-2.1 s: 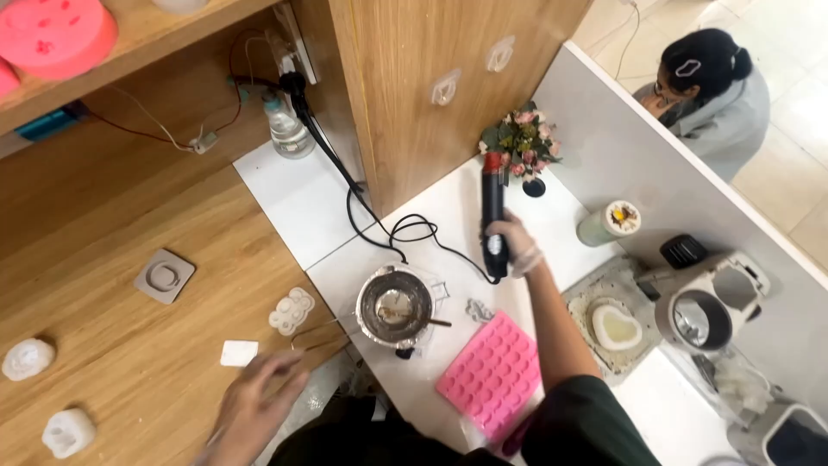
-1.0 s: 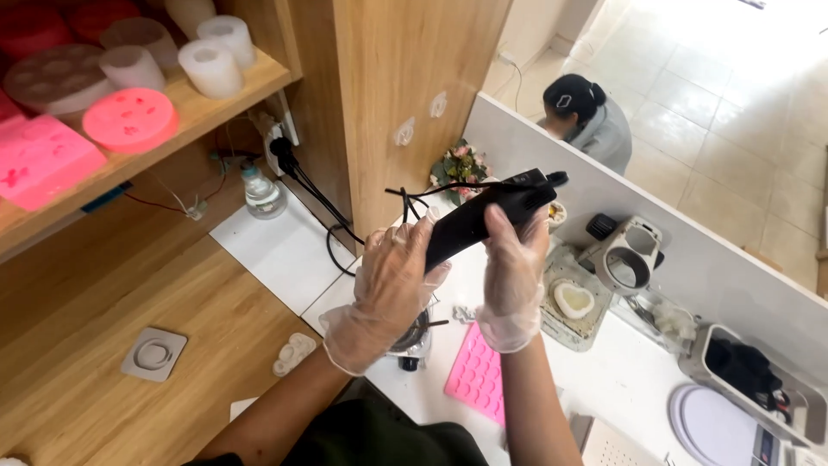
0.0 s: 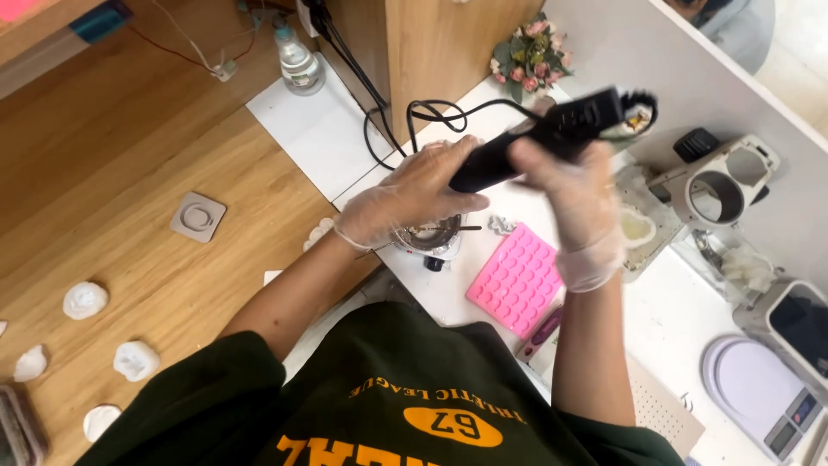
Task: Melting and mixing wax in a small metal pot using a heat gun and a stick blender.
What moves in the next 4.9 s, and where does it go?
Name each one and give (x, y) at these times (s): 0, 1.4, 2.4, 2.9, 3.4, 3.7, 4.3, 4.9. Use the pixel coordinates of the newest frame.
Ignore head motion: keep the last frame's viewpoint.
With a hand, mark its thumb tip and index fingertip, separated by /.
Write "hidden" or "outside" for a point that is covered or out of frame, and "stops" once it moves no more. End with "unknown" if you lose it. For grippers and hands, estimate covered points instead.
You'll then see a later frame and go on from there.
black heat gun with red nozzle: (530, 144) (481, 195) (481, 193) (480, 192) (474, 182) stops
left hand: (491, 205)/(478, 142) (388, 262)/(376, 248) (387, 261)/(373, 250) (387, 261)/(372, 249) stops
right hand: (519, 148)/(530, 117) (473, 191)/(474, 190) (472, 189)/(471, 189) (471, 187)/(471, 188) (459, 183)/(462, 181) stops

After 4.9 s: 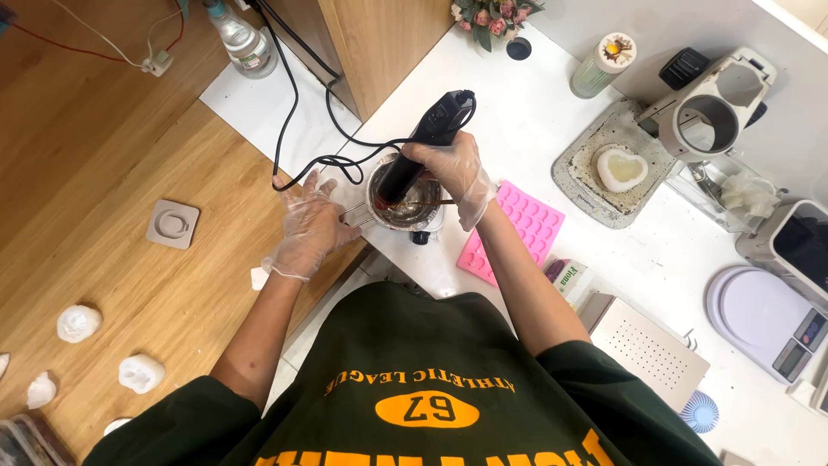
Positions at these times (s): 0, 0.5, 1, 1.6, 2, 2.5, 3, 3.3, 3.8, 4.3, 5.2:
black heat gun with red nozzle: (426, 146) (425, 145) (401, 227) (350, 230) (348, 222) (345, 219) (346, 220) (350, 218) stops
left hand: (360, 236)/(343, 224) (361, 236)/(344, 222) (360, 234)/(345, 202) (355, 234)/(344, 217) (343, 233)/(347, 221) (351, 241)/(354, 208) (351, 243)/(354, 208) (352, 247)/(356, 211) (351, 254)/(359, 221) (352, 254)/(359, 216) (347, 242)/(354, 221)
right hand: (407, 151)/(415, 146) (408, 148)/(414, 147) (391, 235)/(390, 202) (348, 245)/(335, 213) (345, 248)/(335, 211) (337, 261)/(331, 209) (341, 259)/(334, 206) (349, 255)/(337, 205) (347, 255)/(343, 202) (346, 253)/(344, 202) (347, 247)/(344, 197)

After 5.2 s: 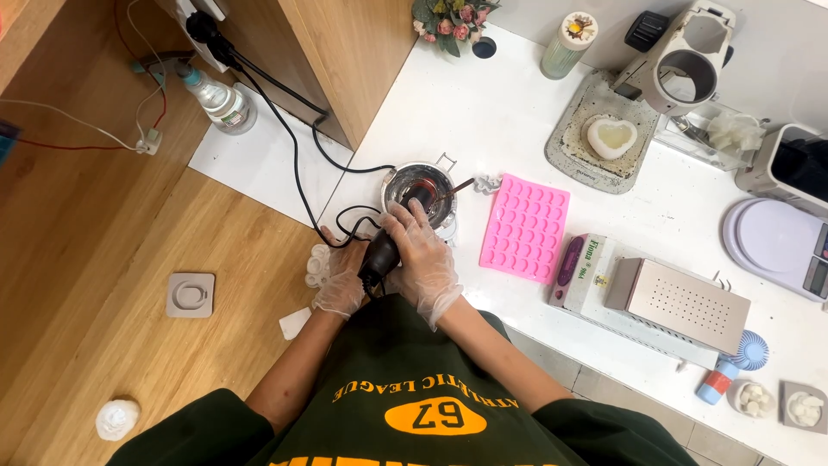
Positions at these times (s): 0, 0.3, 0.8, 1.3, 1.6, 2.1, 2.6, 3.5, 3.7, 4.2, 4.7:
black heat gun with red nozzle: (396, 234) (396, 234) (396, 234) (396, 233) (396, 232) (395, 229) (406, 232) (456, 222) (458, 220) (459, 219) (465, 219)
left hand: (383, 264)/(384, 243) (384, 265)/(386, 243) (382, 264)/(387, 243) (383, 265)/(384, 249) (385, 267)/(386, 249) (385, 262)/(380, 252) (391, 260)/(379, 261) (398, 247)/(375, 231) (400, 250)/(371, 262) (402, 252)/(371, 262) (399, 242)/(376, 172)
right hand: (393, 266)/(384, 218) (394, 265)/(385, 218) (394, 261)/(385, 217) (393, 264)/(386, 217) (391, 264)/(384, 217) (391, 261)/(383, 215) (391, 253)/(397, 212) (433, 232)/(463, 203) (434, 231)/(464, 200) (435, 229)/(464, 199) (441, 230)/(469, 197)

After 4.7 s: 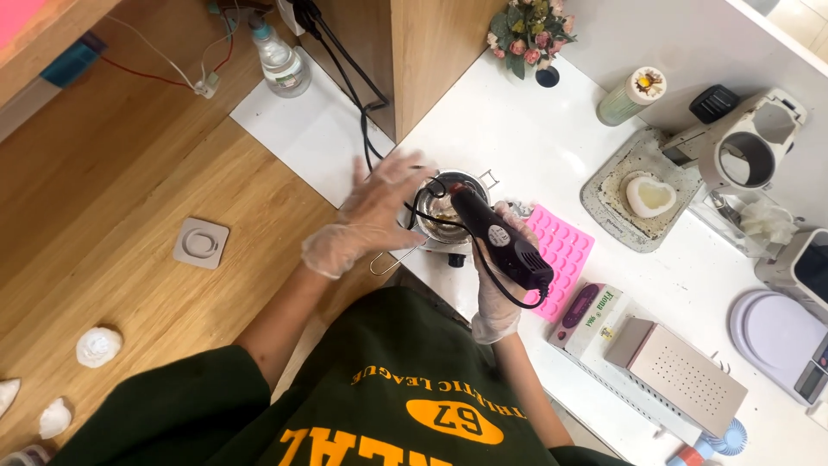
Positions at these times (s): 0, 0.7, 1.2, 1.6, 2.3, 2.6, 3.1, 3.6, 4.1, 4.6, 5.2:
black heat gun with red nozzle: (499, 236) (514, 226) (505, 219) (501, 213) (504, 194) (500, 190) (498, 189) (496, 190) (498, 192) (497, 193) (500, 177)
left hand: (426, 242)/(421, 168) (396, 196)/(384, 193) (393, 186)/(374, 194) (390, 187)/(370, 195) (390, 198)/(373, 209) (392, 201)/(376, 208) (390, 196)/(373, 207) (392, 194)/(376, 206) (393, 196)/(377, 205) (395, 200)/(379, 207) (401, 195)/(385, 205)
right hand: (473, 240)/(509, 215) (495, 229)/(527, 207) (483, 223)/(519, 201) (482, 220)/(511, 194) (485, 201)/(509, 176) (481, 197)/(505, 171) (479, 195)/(503, 169) (477, 199)/(500, 171) (479, 199)/(503, 175) (478, 200)/(502, 175) (486, 181)/(498, 159)

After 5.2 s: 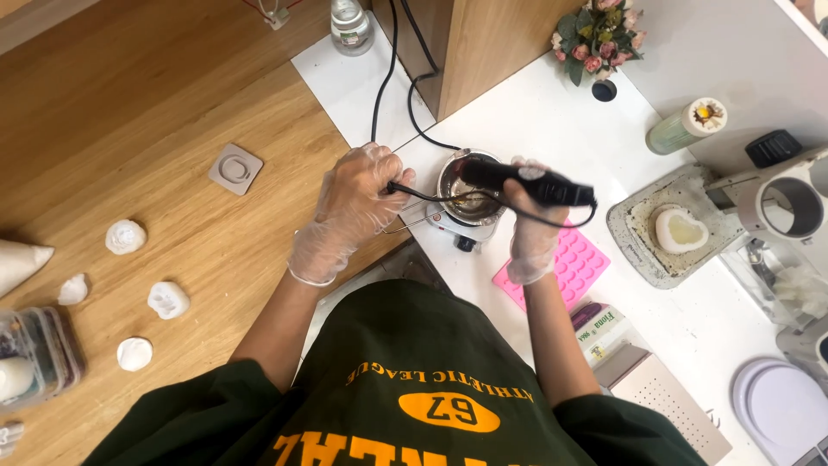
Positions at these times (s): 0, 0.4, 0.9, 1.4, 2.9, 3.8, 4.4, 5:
black heat gun with red nozzle: (524, 183) (528, 166) (530, 171) (518, 161) (519, 157) (517, 160) (511, 167) (503, 170)
left hand: (412, 174)/(394, 180) (416, 171)/(393, 180) (418, 173)/(397, 182) (414, 179)/(389, 188) (414, 184)/(387, 190) (496, 186)/(508, 163) (496, 206)/(502, 171) (489, 206)/(493, 173)
right hand: (508, 182)/(526, 163) (516, 163)/(526, 153) (515, 166)/(522, 159) (503, 164)/(510, 154) (501, 157)/(509, 147) (491, 174)/(517, 147) (468, 258)/(458, 263) (450, 253)/(457, 262)

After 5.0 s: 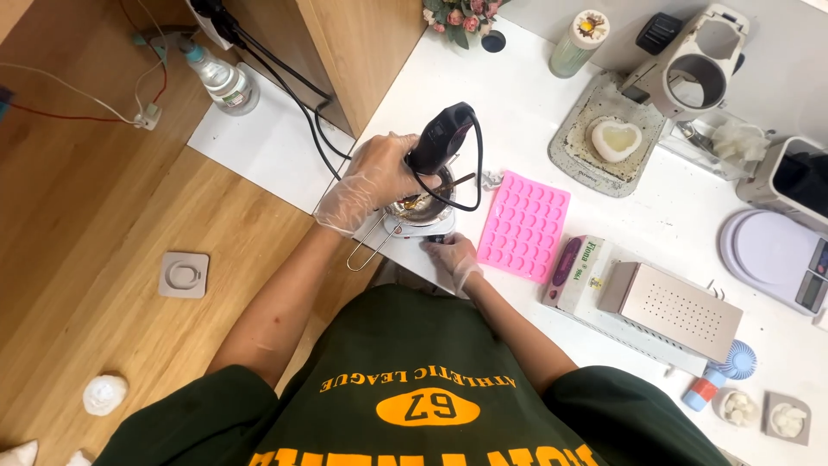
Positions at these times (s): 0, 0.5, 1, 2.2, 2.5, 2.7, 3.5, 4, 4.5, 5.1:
black heat gun with red nozzle: (435, 148) (444, 145) (438, 139) (436, 130) (436, 129) (435, 128) (437, 130) (451, 136) (469, 172) (469, 175)
left hand: (436, 185)/(427, 153) (442, 183)/(436, 153) (430, 169)/(398, 136) (395, 147)/(378, 140) (394, 148)/(376, 139) (393, 147)/(375, 139) (392, 147)/(374, 139) (395, 149)/(377, 141) (401, 155)/(384, 145) (401, 159)/(384, 152)
right hand: (423, 242)/(434, 248) (453, 198)/(473, 146) (425, 162)/(445, 146) (426, 147)/(439, 132) (426, 149)/(444, 132) (426, 149)/(442, 130) (426, 148)/(442, 131) (438, 145)/(447, 136) (465, 166)/(473, 162) (468, 167)/(473, 164)

